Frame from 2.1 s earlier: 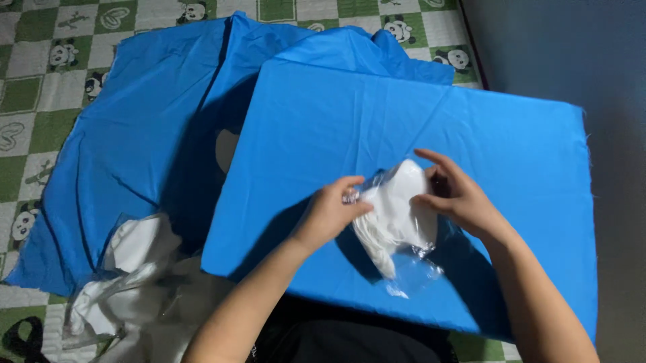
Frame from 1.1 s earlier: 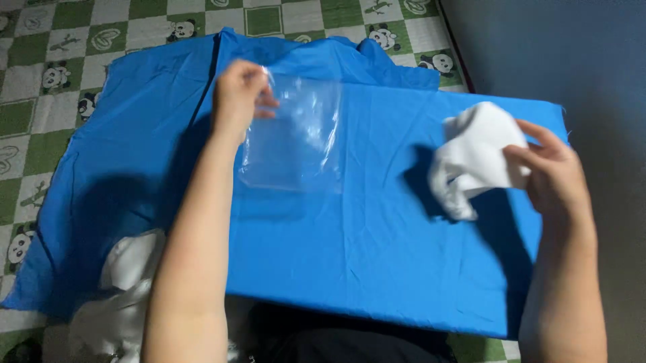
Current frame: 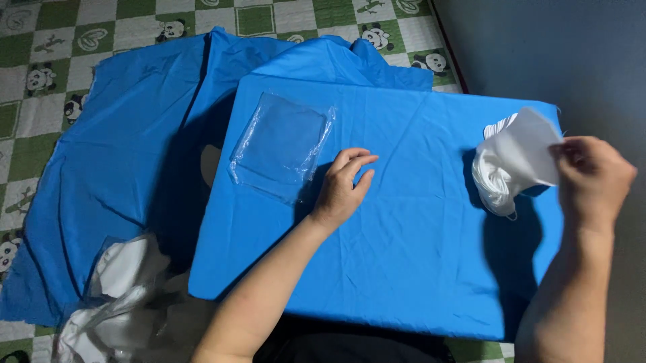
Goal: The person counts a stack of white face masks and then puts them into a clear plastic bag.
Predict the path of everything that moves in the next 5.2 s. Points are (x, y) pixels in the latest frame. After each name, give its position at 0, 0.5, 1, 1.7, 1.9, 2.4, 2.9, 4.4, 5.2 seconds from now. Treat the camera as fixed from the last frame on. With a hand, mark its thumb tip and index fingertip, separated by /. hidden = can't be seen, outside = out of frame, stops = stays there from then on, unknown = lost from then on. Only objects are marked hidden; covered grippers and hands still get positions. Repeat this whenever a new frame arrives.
white face mask: (525, 148) (421, 156) (406, 161) (408, 163) (408, 163) (408, 163) (408, 163) hidden hidden
white face mask: hidden (523, 152) (523, 152) (523, 152) (523, 152) (521, 148) (522, 145) (409, 160) (409, 163)
left hand: (370, 171)/(376, 157) (375, 173)/(370, 141) (357, 167)/(365, 158) (361, 168)/(361, 152) (363, 168)/(362, 154) (364, 168)/(361, 151) (364, 169)/(360, 150) (363, 178)/(370, 160) (368, 169)/(362, 149)
right hand: (558, 149)/(561, 142) (452, 161)/(458, 136) (435, 168)/(426, 159) (532, 152)/(553, 125) (525, 164)/(570, 143) (522, 166)/(557, 145) (520, 166)/(553, 135) (436, 166)/(431, 147) (528, 164)/(571, 136)

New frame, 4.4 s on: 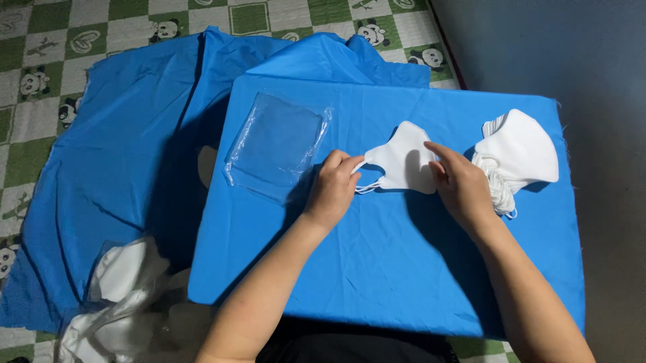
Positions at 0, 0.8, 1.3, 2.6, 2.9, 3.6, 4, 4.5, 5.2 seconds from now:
white face mask: (522, 148) (522, 148) (517, 142) (406, 156) (403, 159) (404, 161) (404, 161) (404, 161) hidden
white face mask: hidden hidden hidden (519, 147) (519, 147) (519, 147) (516, 143) (521, 141) (412, 154)
left hand: (359, 176)/(364, 158) (363, 167)/(356, 148) (362, 167)/(355, 147) (356, 170)/(364, 152) (356, 172)/(361, 151) (363, 170)/(356, 146) (363, 170)/(356, 146) (363, 169)/(355, 145) (360, 167)/(363, 145)
right hand: (432, 162)/(426, 144) (524, 158)/(566, 129) (522, 161)/(557, 136) (435, 163)/(430, 142) (430, 170)/(422, 158) (518, 162)/(556, 139) (515, 162)/(551, 142) (554, 146)/(554, 136) (440, 165)/(445, 135)

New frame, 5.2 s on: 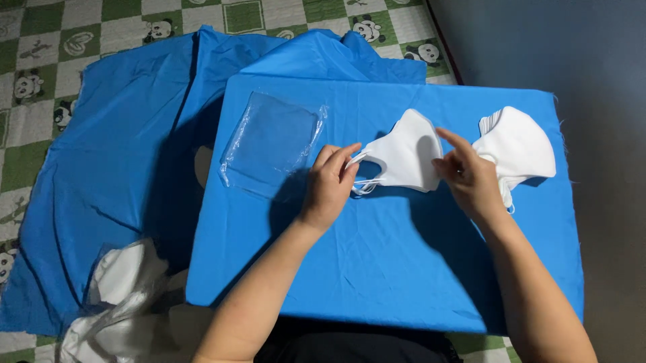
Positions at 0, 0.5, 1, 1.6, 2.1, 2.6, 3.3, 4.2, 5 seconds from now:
white face mask: (518, 145) (518, 145) (518, 145) (514, 141) (510, 134) (420, 156) (408, 153) stops
right hand: (436, 162)/(440, 131) (430, 169)/(419, 154) (517, 155)/(551, 121) (511, 159)/(546, 134) (538, 139)/(536, 136) (438, 169)/(437, 155) (428, 167)/(430, 133) (515, 157)/(555, 126) (510, 159)/(545, 125)

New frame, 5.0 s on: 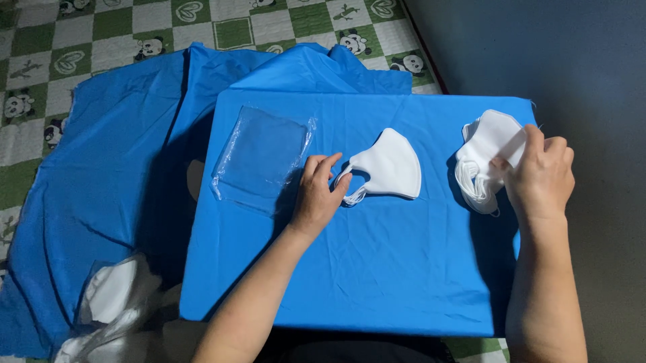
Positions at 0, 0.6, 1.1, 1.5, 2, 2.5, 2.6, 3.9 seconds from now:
white face mask: (496, 143) (497, 143) (411, 168) (391, 160) (385, 163) stops
white face mask: hidden hidden (493, 146) (493, 146) (493, 146) (493, 146) (493, 146) (412, 168)
left hand: (348, 175)/(341, 153) (349, 177)/(338, 152) (376, 205)/(359, 145) (344, 173)/(348, 153) (342, 179)/(346, 161) (349, 175)/(340, 151) (349, 175)/(340, 151) (370, 195)/(356, 145)
right hand: (496, 162)/(528, 127) (527, 145)/(529, 144) (458, 180)/(453, 153) (422, 164)/(424, 138) (414, 170)/(407, 161) (481, 151)/(488, 125) (497, 159)/(529, 125) (449, 177)/(446, 149)

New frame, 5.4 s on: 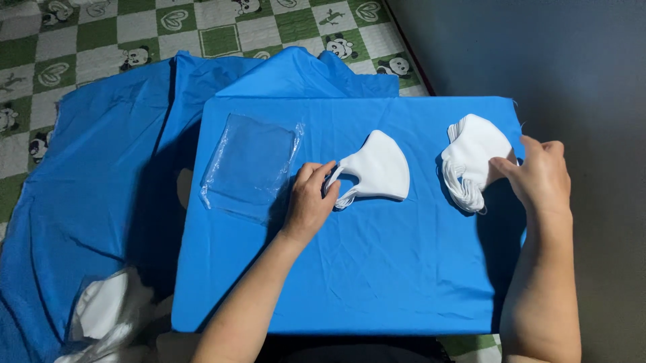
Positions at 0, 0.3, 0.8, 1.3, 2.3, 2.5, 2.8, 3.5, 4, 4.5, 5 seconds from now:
white face mask: (480, 150) (483, 149) (470, 147) (378, 158) (378, 165) (378, 165) (378, 165) (378, 165) hidden hidden hidden
white face mask: hidden hidden hidden (485, 148) (485, 148) (485, 148) (481, 145) (462, 157) (386, 155) (376, 164) (375, 164)
left hand: (336, 181)/(333, 160) (337, 182)/(334, 161) (343, 182)/(331, 155) (332, 177)/(327, 149) (346, 183)/(332, 157) (343, 178)/(330, 154) (341, 177)/(329, 154) (352, 189)/(338, 150) (334, 175)/(329, 147) (342, 182)/(337, 159) (340, 184)/(337, 159)
right hand: (494, 159)/(526, 138) (496, 163)/(514, 145) (500, 150)/(506, 147) (406, 171)/(411, 139) (446, 167)/(445, 142) (491, 162)/(530, 125) (485, 166)/(511, 155) (502, 169)/(505, 152) (418, 165)/(425, 131) (408, 171)/(400, 150) (407, 174)/(399, 156)

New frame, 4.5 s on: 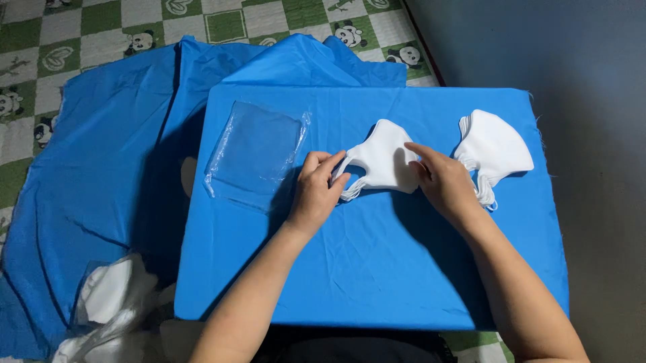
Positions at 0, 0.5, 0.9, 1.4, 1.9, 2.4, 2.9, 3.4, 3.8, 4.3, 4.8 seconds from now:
white face mask: (498, 145) (498, 145) (498, 145) (491, 140) (495, 132) (397, 152) (385, 153) stops
white face mask: hidden hidden hidden hidden hidden (498, 145) (498, 145) (498, 145) (498, 145) (490, 142) (485, 138)
left hand: (347, 175)/(343, 151) (346, 176)/(343, 151) (349, 172)/(338, 149) (348, 170)/(336, 146) (349, 171)/(333, 143) (353, 178)/(345, 142) (345, 173)/(343, 148) (340, 175)/(344, 152) (345, 175)/(341, 151) (348, 172)/(338, 148) (350, 171)/(336, 144)
right hand: (416, 164)/(408, 142) (414, 168)/(406, 149) (501, 159)/(529, 122) (497, 162)/(521, 140) (535, 139)/(534, 133) (430, 163)/(432, 134) (418, 163)/(411, 143) (415, 165)/(405, 152) (431, 162)/(426, 141) (491, 159)/(519, 143) (516, 140)/(518, 136)

